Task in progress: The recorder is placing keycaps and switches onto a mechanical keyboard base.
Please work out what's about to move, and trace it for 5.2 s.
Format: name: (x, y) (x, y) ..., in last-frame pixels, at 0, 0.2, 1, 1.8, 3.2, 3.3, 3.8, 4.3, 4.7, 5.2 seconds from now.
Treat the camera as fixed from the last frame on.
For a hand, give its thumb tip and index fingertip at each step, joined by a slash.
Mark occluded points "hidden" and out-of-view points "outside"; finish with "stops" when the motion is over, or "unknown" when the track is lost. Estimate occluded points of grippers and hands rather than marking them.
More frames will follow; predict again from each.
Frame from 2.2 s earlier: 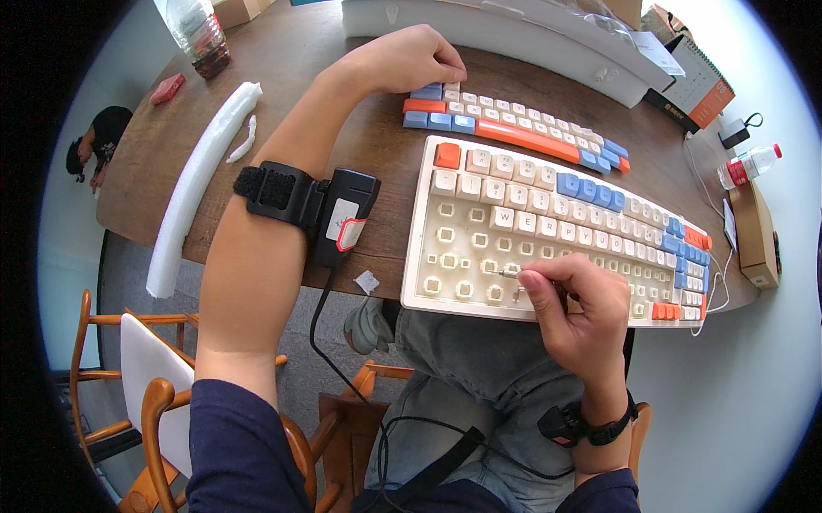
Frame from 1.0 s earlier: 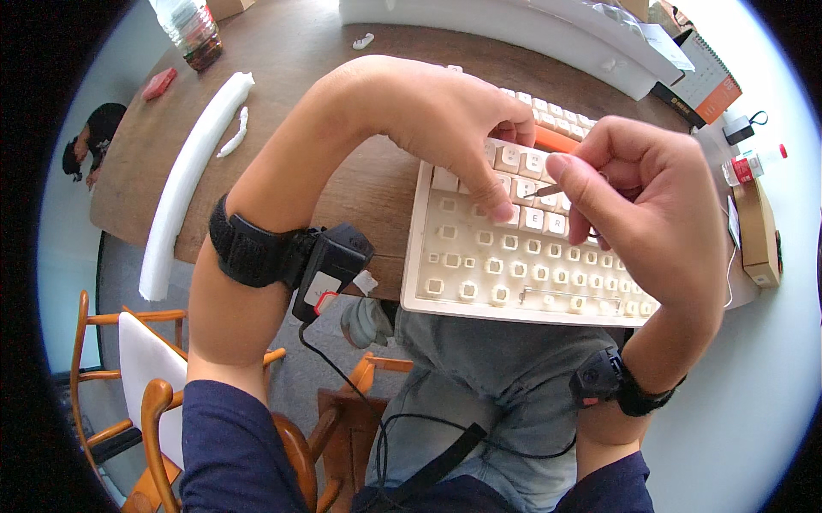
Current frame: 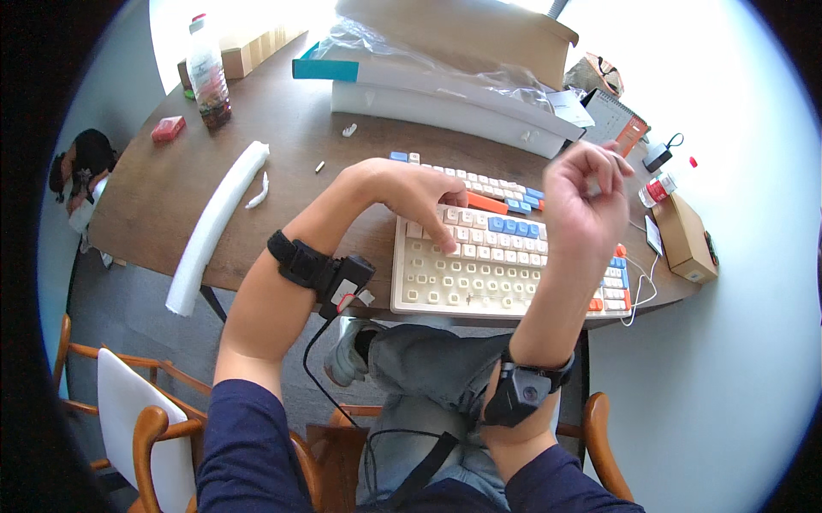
small metal prying tool: hidden hidden (503, 242) (489, 222) (484, 239) (479, 244) (482, 247) (472, 246) stops
left hand: (447, 250)/(452, 209) (445, 249)/(450, 207) (443, 252)/(451, 209) (450, 255)/(462, 212) (482, 242)/(458, 209) (483, 242)/(457, 210) (481, 248)/(455, 213) (473, 261)/(461, 207) (479, 252)/(458, 210) (445, 258)/(454, 231)
right hand: (618, 149)/(622, 150) (626, 157)/(599, 156) (482, 237)/(488, 241) (500, 222)/(496, 212) (471, 237)/(478, 235) (466, 237)/(474, 237) (467, 239)/(473, 239) (479, 237)/(485, 240) (483, 246)/(491, 250) (483, 246)/(488, 249)

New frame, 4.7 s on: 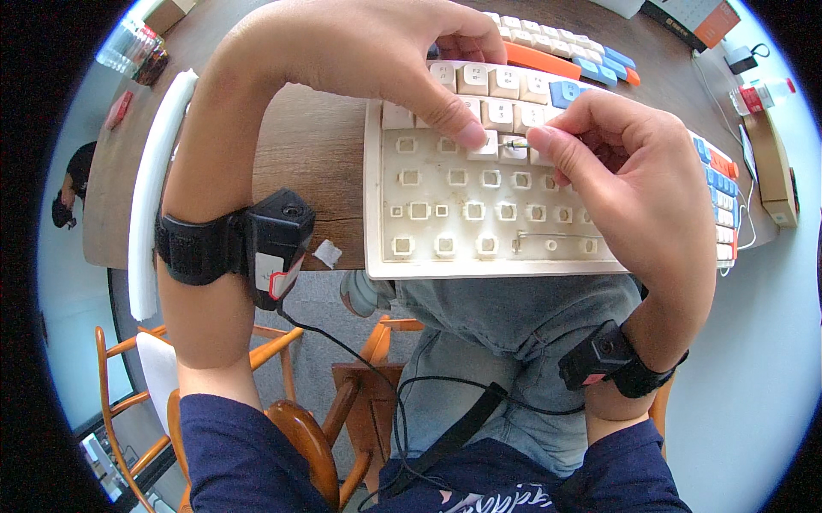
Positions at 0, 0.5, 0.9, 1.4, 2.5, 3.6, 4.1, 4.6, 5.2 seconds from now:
small metal prying tool: (518, 144) (510, 140) (509, 133) (529, 110) (649, 88) (652, 88) (651, 87) (649, 88) (643, 90)
cream W keycap: (483, 146) (485, 143) (483, 135) hidden hidden hidden hidden (418, 4) (418, 4)
left hand: (536, 163)/(489, 73) (470, 163)/(481, 112) (453, 137)/(470, 98) outside (420, 4)/outside (468, 54)/(469, 39) (471, 62)/(478, 42) (423, 29)/outside (413, 38)/outside
right hand: (543, 138)/(556, 147) (542, 139)/(552, 144) (539, 127)/(551, 138) (558, 113)/(568, 121) (670, 95)/(662, 101) (671, 97)/(663, 100) (670, 97)/(662, 100) (671, 99)/(663, 102) (664, 100)/(655, 103)

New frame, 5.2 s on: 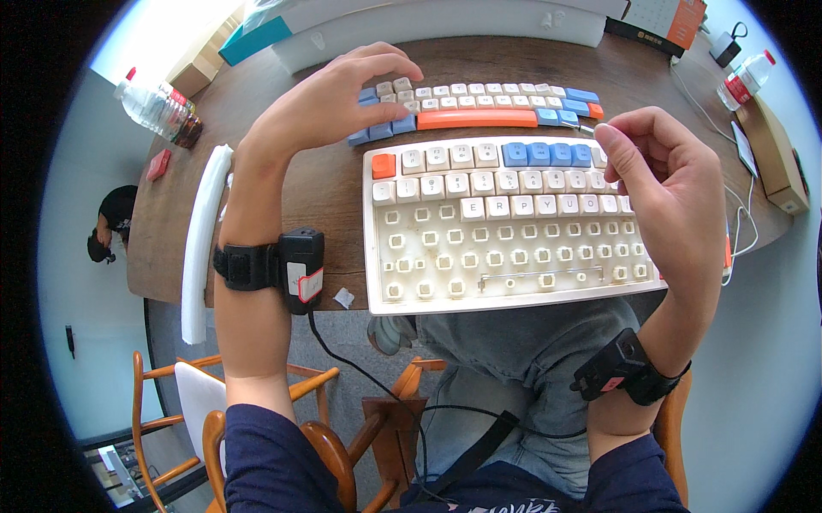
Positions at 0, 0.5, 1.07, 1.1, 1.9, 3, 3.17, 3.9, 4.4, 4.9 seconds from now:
small metal prying tool: (584, 130) (576, 132) (567, 140) (568, 140) (508, 206) (505, 205) (508, 204) (502, 204) stops
cream E keycap: (473, 208) (473, 208) (473, 208) (473, 208) (473, 208) (473, 208) (473, 208) (496, 176) hidden hidden
left hand: (403, 116)/(411, 77) (397, 74)/(405, 72) (393, 60)/(403, 82) (394, 60)/(404, 81) (469, 196)/(502, 136) (468, 198)/(514, 130) (470, 200)/(503, 138) (477, 177)/(476, 155) (417, 32)/(422, 26) (433, 70)/(428, 60)
right hand: (603, 134)/(601, 137) (592, 138)/(594, 142) (587, 144)/(590, 148) (587, 144)/(590, 149) (528, 197)/(535, 196) (521, 193)/(534, 208) (521, 195)/(535, 210) (514, 197)/(541, 203) (520, 203)/(543, 212) (523, 206)/(547, 208)

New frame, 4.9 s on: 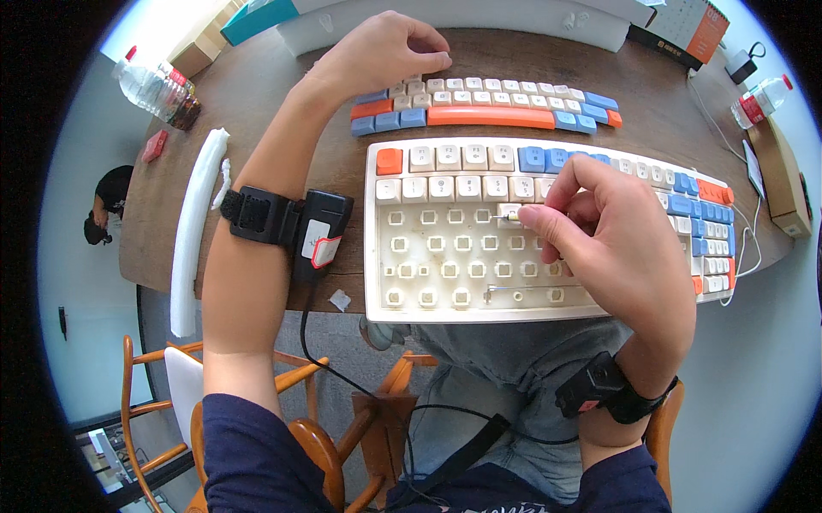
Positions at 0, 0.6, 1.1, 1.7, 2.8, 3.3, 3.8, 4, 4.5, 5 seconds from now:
small metal prying tool: (512, 215) (545, 200) (545, 207) (544, 216) (562, 212) (540, 213) (539, 213) (551, 197) (549, 193) (549, 190)
cream R keycap: (509, 215) (509, 215) (509, 215) (509, 215) (509, 215) (509, 215) (511, 216) (523, 195) (454, 45) (455, 64)
left hand: (445, 61)/(440, 50) (440, 64)/(439, 57) (435, 67)/(440, 63) (499, 201)/(547, 134) (504, 201)/(542, 130) (498, 204)/(541, 139) (500, 225)/(520, 191) (507, 201)/(518, 178) (453, 43)/(451, 38) (450, 58)/(447, 53)
right hand: (535, 214)/(559, 218) (559, 199)/(584, 206) unknown

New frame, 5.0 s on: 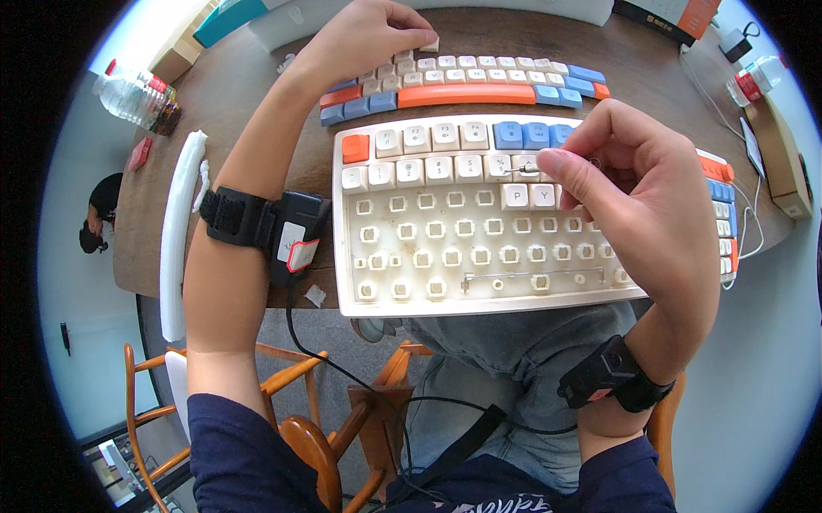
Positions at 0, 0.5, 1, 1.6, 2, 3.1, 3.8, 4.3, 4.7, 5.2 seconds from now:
small metal prying tool: (529, 168) (541, 163) (549, 176) (558, 191) (547, 192) (550, 189) (544, 193) (543, 196) (533, 204) (539, 202)
cream P keycap: (515, 196) (515, 196) (515, 196) (515, 196) (515, 196) (515, 196) (519, 200) (495, 44) (449, 45) (443, 49)
left hand: (425, 39)/(423, 35) (424, 41)/(426, 33) (421, 46)/(421, 40) (419, 38)/(420, 29) (502, 195)/(539, 105) (503, 181)/(536, 108) (504, 201)/(518, 178) (485, 48)/(493, 37) (451, 37)/(450, 33) (446, 41)/(443, 41)

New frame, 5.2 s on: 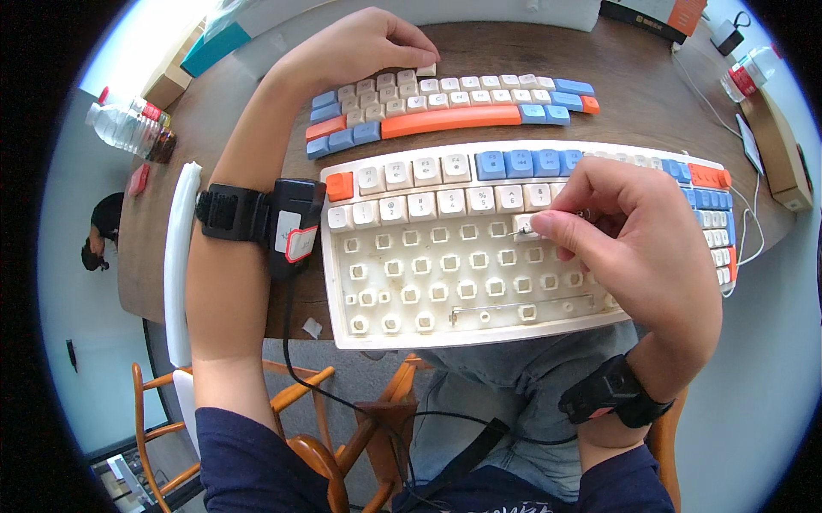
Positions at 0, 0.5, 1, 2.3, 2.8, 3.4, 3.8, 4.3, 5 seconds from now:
small metal prying tool: (527, 230) (528, 232) (543, 296) (586, 230) (600, 230) (580, 229) (569, 227) (557, 226) (569, 209)
cream Y keycap: (523, 226) (523, 226) (523, 226) (523, 226) (523, 226) (523, 226) (523, 226) (529, 228) (493, 87)
left hand: (429, 61)/(428, 60) (424, 64)/(424, 61) (485, 65)/(515, 66) (506, 80)/(522, 61) (512, 227)/(544, 143) (511, 216)/(546, 142) (512, 212)/(542, 145) (517, 229)/(546, 186) (448, 84)/(456, 66)
right hand: (549, 221)/(564, 223) (550, 224)/(567, 225) (564, 284)/(586, 279) (603, 230)/(620, 231) (566, 221)/(586, 229) (554, 214)/(573, 221) (555, 197)/(572, 212) (567, 216)/(583, 229) (576, 198)/(593, 206)

